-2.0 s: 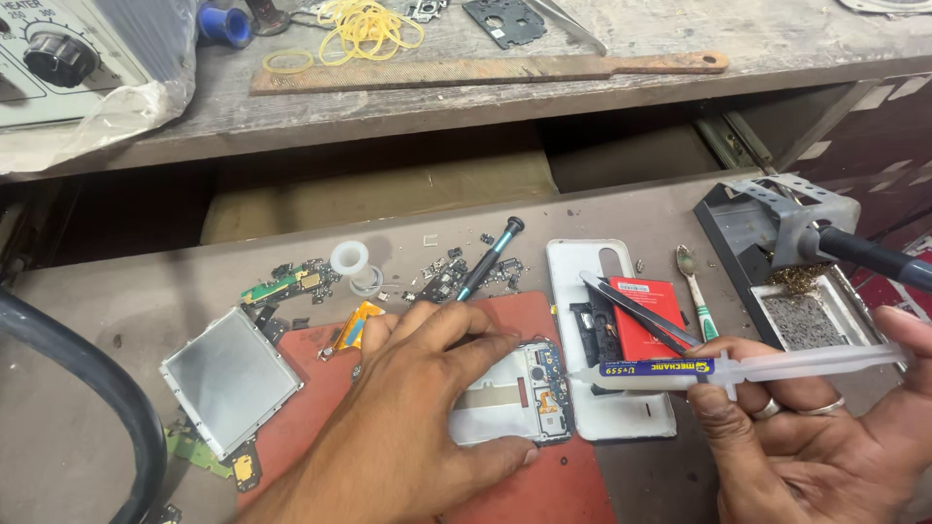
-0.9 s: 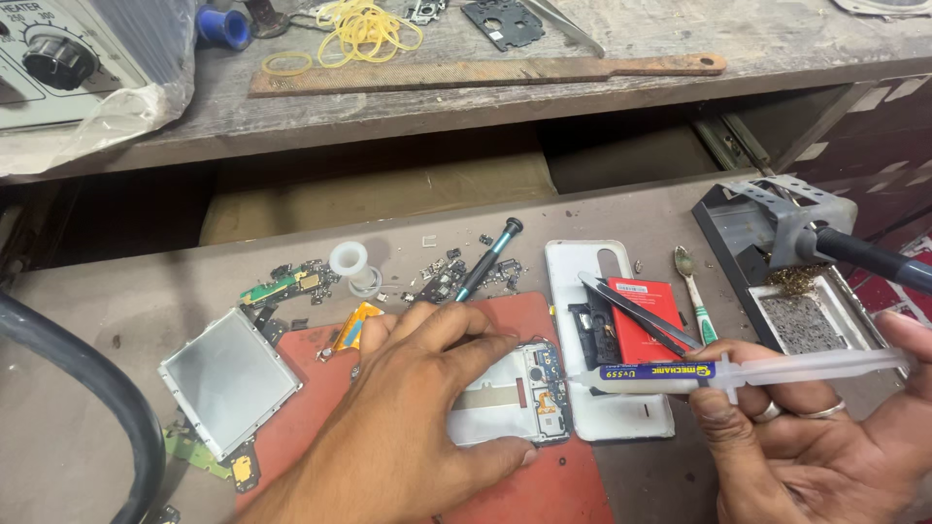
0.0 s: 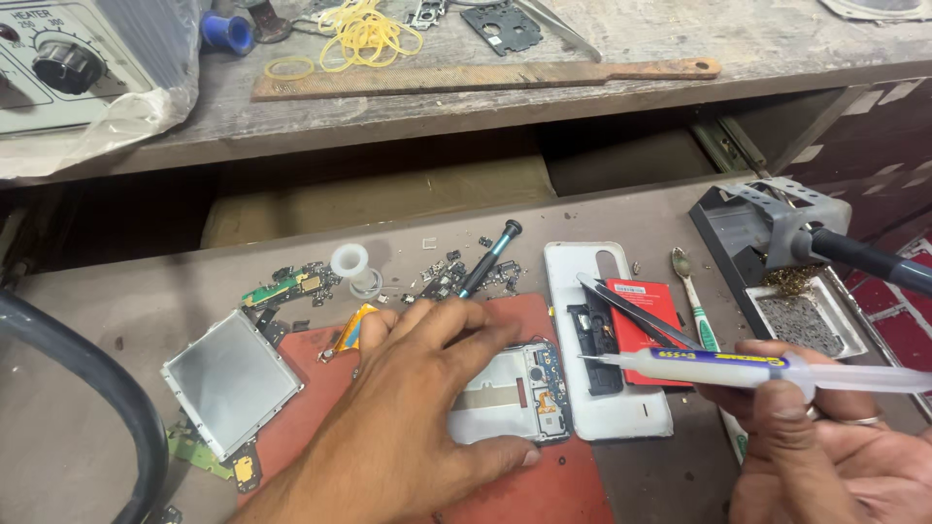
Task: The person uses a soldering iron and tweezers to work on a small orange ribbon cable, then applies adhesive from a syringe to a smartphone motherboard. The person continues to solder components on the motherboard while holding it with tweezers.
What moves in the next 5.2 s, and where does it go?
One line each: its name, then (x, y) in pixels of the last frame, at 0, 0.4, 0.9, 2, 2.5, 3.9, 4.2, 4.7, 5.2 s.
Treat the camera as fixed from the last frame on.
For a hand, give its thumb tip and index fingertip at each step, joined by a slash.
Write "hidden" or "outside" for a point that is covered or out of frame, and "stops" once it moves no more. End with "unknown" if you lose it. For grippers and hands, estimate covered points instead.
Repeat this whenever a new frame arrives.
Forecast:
flux syringe with blue label: (757, 373) (660, 375) (515, 321) (477, 323) stops
black tweezers: (638, 314) (638, 314) (638, 314) (605, 342) (488, 293) (816, 185) (807, 172) (825, 163) (810, 164)
blue soldering iron: (871, 259) (871, 259) (871, 259) (871, 259) (871, 259) outside outside outside outside
left hand: (525, 465)/(515, 339) (600, 452)/(602, 355) (553, 359)/(572, 324) (575, 395)/(555, 360) (513, 316)/(519, 281) (855, 208)/(851, 175) (844, 198)/(834, 174) (858, 198)/(838, 171) (836, 193)/(832, 173)
right hand: (761, 380)/(912, 341) (710, 398)/(742, 348) (624, 397)/(624, 322) (620, 376)/(638, 339) (898, 330)/outside outside outside (869, 311)/(885, 276) (874, 306)/(875, 276)

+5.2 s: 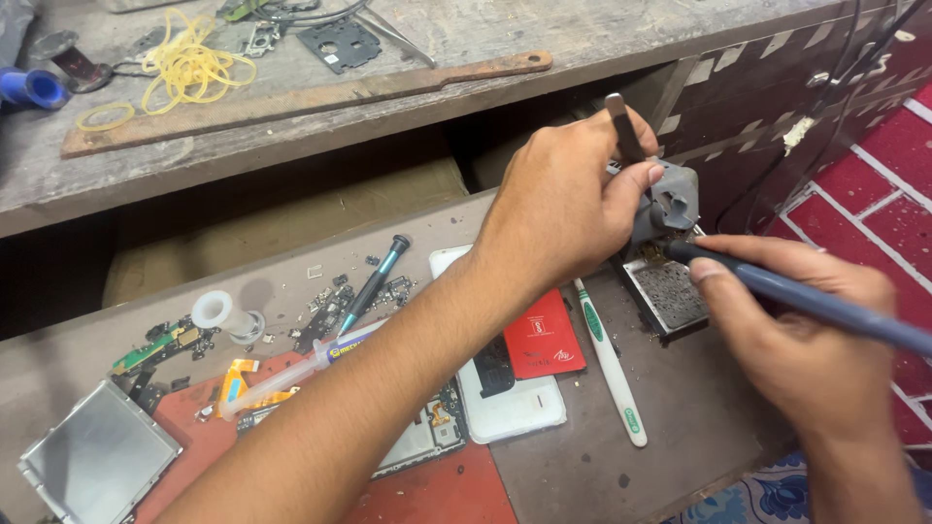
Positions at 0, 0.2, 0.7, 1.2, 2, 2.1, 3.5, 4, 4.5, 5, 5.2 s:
black tweezers: (629, 140) (630, 140) (625, 138) (624, 134) (621, 136) (622, 137) (617, 143) (608, 134) (247, 191) (140, 286) (167, 292)
blue soldering iron: (794, 294) (799, 298) (803, 300) (792, 307) (801, 310) (803, 306) (803, 309) (859, 324) (693, 334) (495, 334) (497, 337)
left hand: (654, 165)/(649, 146) (657, 164)/(646, 143) (655, 164)/(645, 144) (654, 163)/(643, 141) (648, 166)/(640, 148) (650, 164)/(642, 146) (647, 166)/(638, 147) (648, 162)/(635, 150) (316, 223)/(317, 217) (161, 309)/(175, 288) (183, 324)/(172, 283)
right hand: (704, 268)/(704, 238) (702, 268)/(703, 245) (707, 274)/(702, 253) (703, 276)/(705, 253) (711, 273)/(717, 246) (709, 274)/(711, 247) (715, 273)/(716, 245) (870, 315)/(810, 314) (676, 312)/(628, 287) (417, 349)/(400, 316) (420, 355)/(406, 320)

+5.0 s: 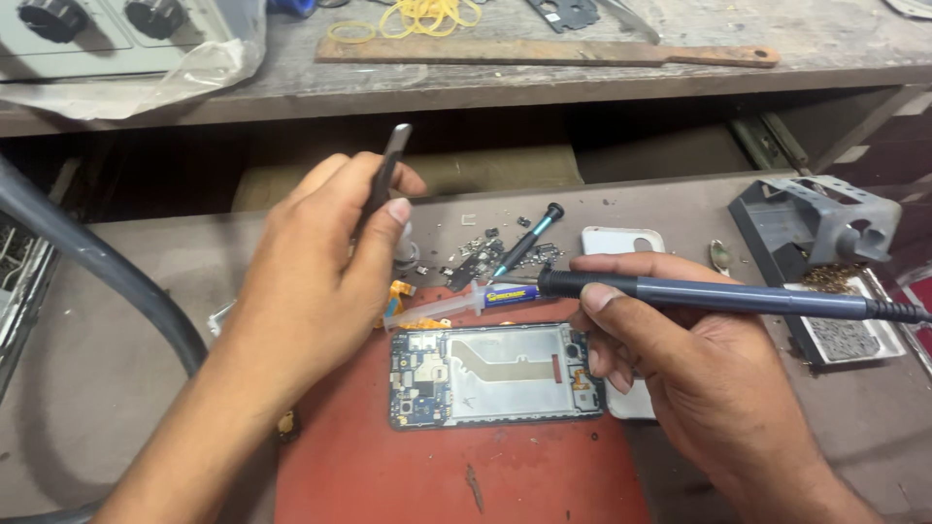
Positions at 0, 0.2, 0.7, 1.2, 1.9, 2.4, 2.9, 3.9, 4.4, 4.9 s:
black tweezers: (383, 182) (389, 195) (385, 221) (404, 254) (411, 263) (412, 267) (409, 270) (364, 185) (509, 252) (520, 305)
blue soldering iron: (706, 295) (701, 301) (694, 292) (694, 292) (691, 296) (690, 297) (691, 296) (756, 309) (801, 394) (770, 409)
white solder wire spool: (403, 249) (396, 239) (435, 241) (453, 250) (455, 256) (456, 257) (452, 256) (407, 242) (389, 237) (389, 237)
left hand: (396, 206)/(406, 191) (396, 227)/(393, 188) (425, 248)/(421, 204) (455, 268)/(439, 221) (457, 273)/(441, 226) (455, 275)/(440, 230) (452, 275)/(436, 230) (389, 207)/(389, 184) (530, 285)/(533, 268) (543, 332)/(524, 302)
right hand: (605, 297)/(580, 266) (600, 305)/(578, 273) (612, 292)/(588, 273) (628, 287)/(601, 271) (624, 292)/(596, 279) (625, 294)/(596, 281) (624, 293)/(595, 281) (696, 301)/(657, 275) (729, 368)/(705, 328) (679, 382)/(669, 346)

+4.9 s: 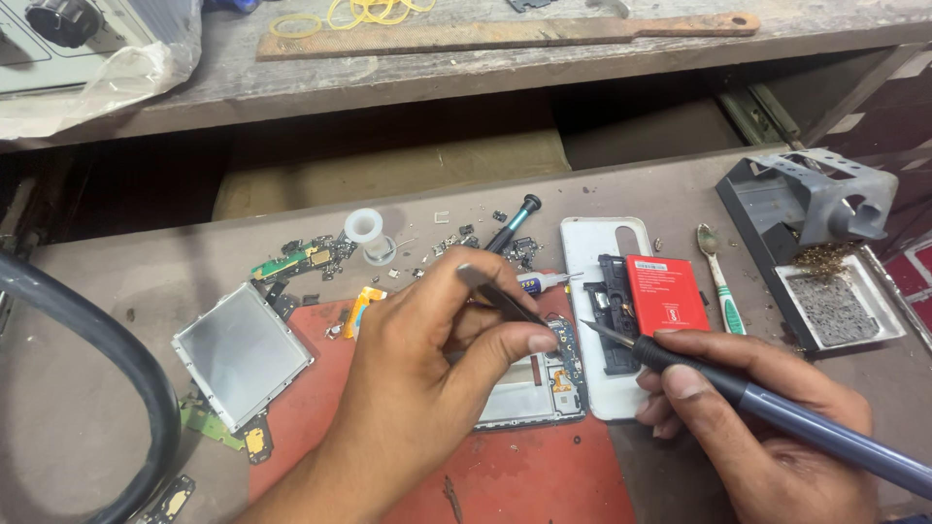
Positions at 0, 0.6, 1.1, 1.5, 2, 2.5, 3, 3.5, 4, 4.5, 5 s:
black tweezers: (507, 303) (479, 359) (496, 399) (496, 398) (498, 397) (499, 405) stops
blue soldering iron: (779, 410) (777, 421) (770, 416) (769, 414) (766, 413) (764, 413) (763, 419) (755, 427) stops
left hand: (532, 332)/(511, 300) (530, 368)/(522, 324) (522, 399)/(524, 371) (531, 396)/(526, 366) (531, 391)/(524, 365) (532, 398)/(525, 375) (535, 394)/(525, 372) (535, 392)/(527, 366) (535, 390)/(527, 365) (535, 388)/(524, 367) (535, 396)/(525, 378)
right hand: (681, 381)/(670, 342) (658, 393)/(663, 355) (654, 390)/(662, 362) (653, 390)/(660, 360) (654, 392)/(661, 363) (651, 392)/(658, 362) (650, 393)/(651, 367) (640, 404)/(641, 371) (638, 403)/(644, 368) (638, 403)/(638, 372) (636, 403)/(636, 369)

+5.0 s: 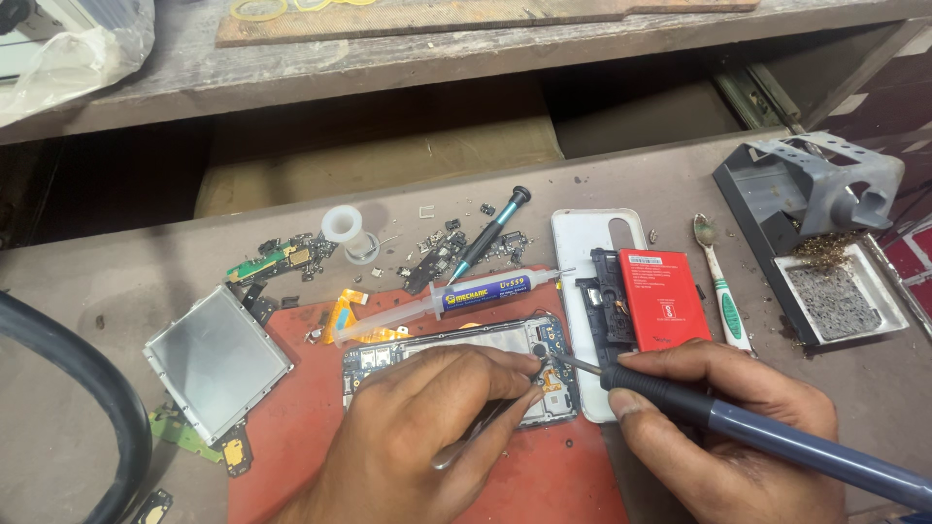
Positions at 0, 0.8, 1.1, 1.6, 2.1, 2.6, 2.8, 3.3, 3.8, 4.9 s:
black tweezers: (484, 419) (480, 424) (481, 421) (480, 416) (482, 412) (482, 412) (483, 412) (481, 412) (477, 414) (488, 445)
blue soldering iron: (750, 428) (757, 427) (757, 427) (757, 428) (755, 430) (754, 429) (755, 430) (755, 428) (761, 429) (775, 433)
left hand: (521, 408)/(509, 390) (515, 405)/(505, 390) (518, 409)/(506, 390) (521, 404)/(508, 382) (522, 400)/(507, 382) (525, 401)/(506, 384) (525, 403)/(506, 386) (521, 402)/(505, 384) (514, 403)/(502, 389) (527, 425)/(508, 415)
right hand: (629, 408)/(629, 371) (638, 403)/(648, 375) (637, 405)/(648, 374) (635, 405)/(644, 373) (632, 408)/(640, 372) (631, 407)/(640, 373) (630, 408)/(639, 373) (631, 408)/(641, 373) (635, 402)/(648, 373) (651, 402)/(654, 377)

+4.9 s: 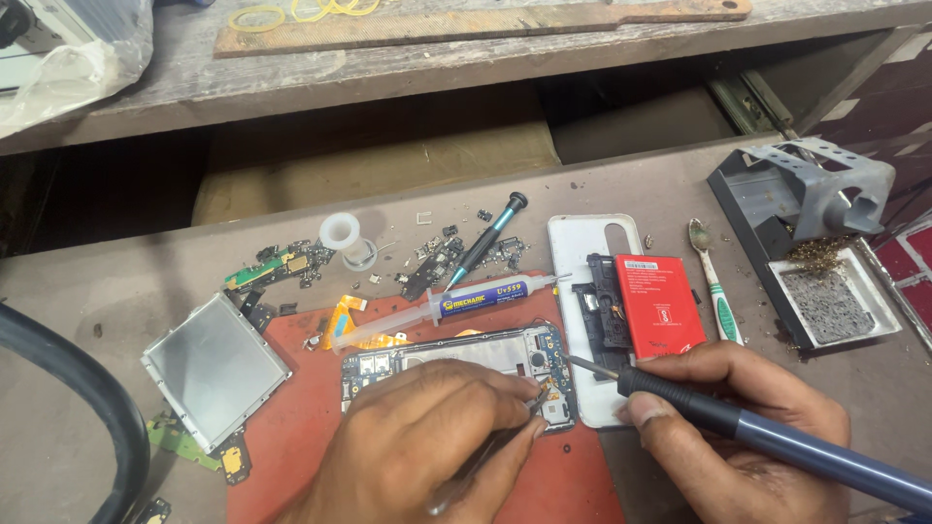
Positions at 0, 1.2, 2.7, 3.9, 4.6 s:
black tweezers: (485, 451) (544, 398) (544, 391) (459, 354) (484, 296)
left hand: (523, 431)/(505, 422) (528, 459)/(513, 464) (540, 454)/(521, 463) (511, 379)/(478, 308) (504, 324)/(499, 281)

